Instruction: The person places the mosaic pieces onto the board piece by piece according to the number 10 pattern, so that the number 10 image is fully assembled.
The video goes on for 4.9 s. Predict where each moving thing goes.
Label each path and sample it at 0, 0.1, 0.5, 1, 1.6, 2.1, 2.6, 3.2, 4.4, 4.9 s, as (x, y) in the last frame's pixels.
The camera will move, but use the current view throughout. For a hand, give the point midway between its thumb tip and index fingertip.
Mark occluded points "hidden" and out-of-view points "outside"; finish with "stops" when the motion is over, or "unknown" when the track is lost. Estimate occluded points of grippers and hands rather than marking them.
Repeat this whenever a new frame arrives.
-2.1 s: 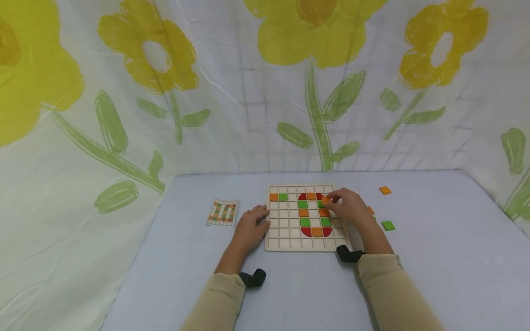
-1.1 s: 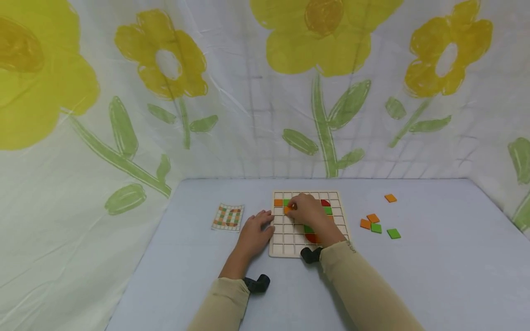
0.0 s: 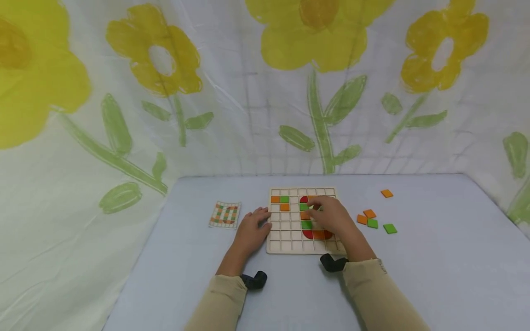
green square tile: (373, 223) (373, 223) (373, 223) (373, 223) (373, 222) (370, 218) (342, 209) (287, 215) stops
right hand: (303, 209) (308, 209) (339, 203) (364, 204) (370, 220) (363, 222) (336, 212) (280, 217) (337, 206) (356, 219)

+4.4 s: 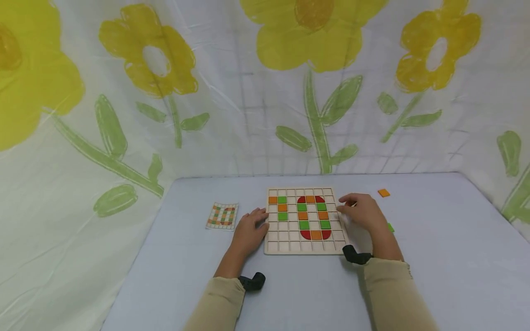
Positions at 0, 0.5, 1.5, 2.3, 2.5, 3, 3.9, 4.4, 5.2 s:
orange square tile: hidden (356, 218) (350, 214) (288, 222) (285, 225) stops
green square tile: (391, 227) (391, 227) (391, 227) (391, 227) (391, 227) (391, 227) (391, 227) (376, 221) (355, 212)
right hand: (335, 205) (354, 218) (347, 214) (284, 221) (280, 224) (281, 227) (297, 217) (363, 214) (352, 213)

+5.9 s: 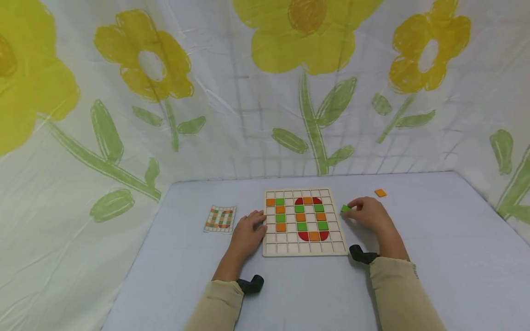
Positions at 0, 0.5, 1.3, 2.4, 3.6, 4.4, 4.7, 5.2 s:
green square tile: (345, 210) (288, 233) (281, 237) stops
orange square tile: (361, 208) (361, 208) (361, 208) (361, 208) (360, 207) (360, 208) (335, 207) (295, 234)
right hand: (341, 212) (284, 233) (279, 239) (286, 229) (352, 206) (355, 209) (330, 208) (291, 235)

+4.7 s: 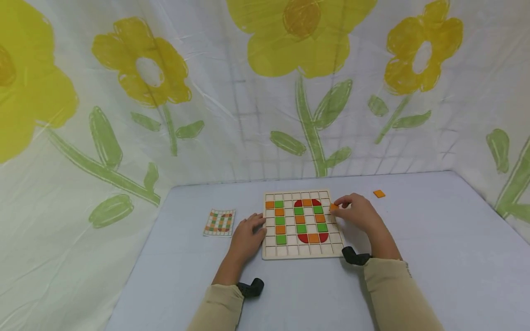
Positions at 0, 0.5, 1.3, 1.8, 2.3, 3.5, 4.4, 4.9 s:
orange square tile: (334, 209) (294, 236) (292, 239) stops
orange square tile: (379, 194) (379, 194) (379, 194) (379, 194) (379, 194) (365, 206) (276, 234) (271, 239)
right hand: (329, 210) (290, 237) (291, 235) (357, 198) (375, 195) (361, 206) (270, 236) (265, 241)

